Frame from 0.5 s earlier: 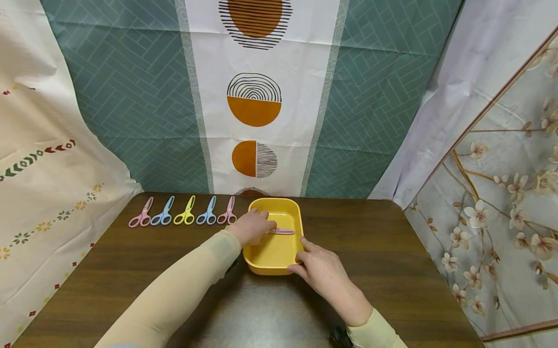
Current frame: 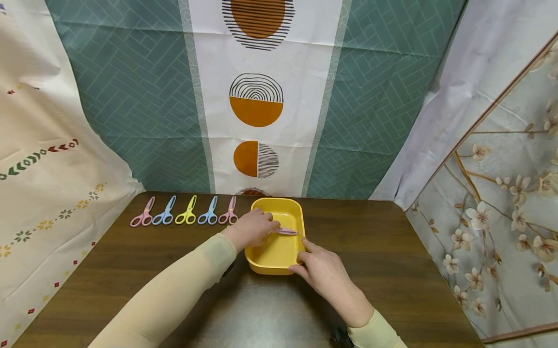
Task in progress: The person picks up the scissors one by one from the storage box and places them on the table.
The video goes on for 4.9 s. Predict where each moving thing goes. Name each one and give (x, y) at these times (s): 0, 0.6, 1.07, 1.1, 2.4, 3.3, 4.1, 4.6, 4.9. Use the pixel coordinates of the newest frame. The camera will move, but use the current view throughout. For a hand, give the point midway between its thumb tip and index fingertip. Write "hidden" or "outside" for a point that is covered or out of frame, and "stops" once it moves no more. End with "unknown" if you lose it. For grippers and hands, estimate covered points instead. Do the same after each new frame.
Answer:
pink scissors: (280, 231) (280, 232) (278, 232) (278, 232) (264, 224) (247, 228) (229, 234) (219, 237) (213, 240)
left hand: (271, 234) (271, 235) (269, 238) (269, 238) (255, 236) (238, 241) (222, 249) (214, 253) (209, 256)

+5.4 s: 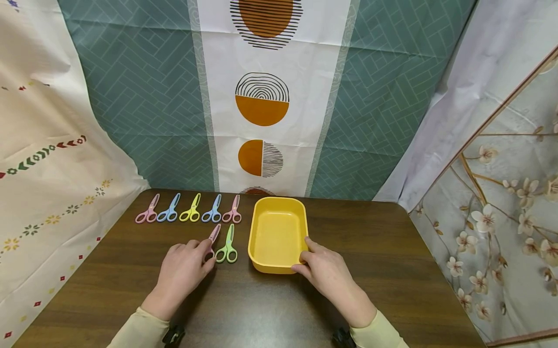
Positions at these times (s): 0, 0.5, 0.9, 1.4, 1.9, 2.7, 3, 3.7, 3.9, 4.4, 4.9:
pink scissors: (212, 240) (207, 241) stops
left hand: (207, 255) (203, 257) (202, 258) (202, 260) (202, 258) (206, 268) (205, 274) (206, 271) (206, 268) stops

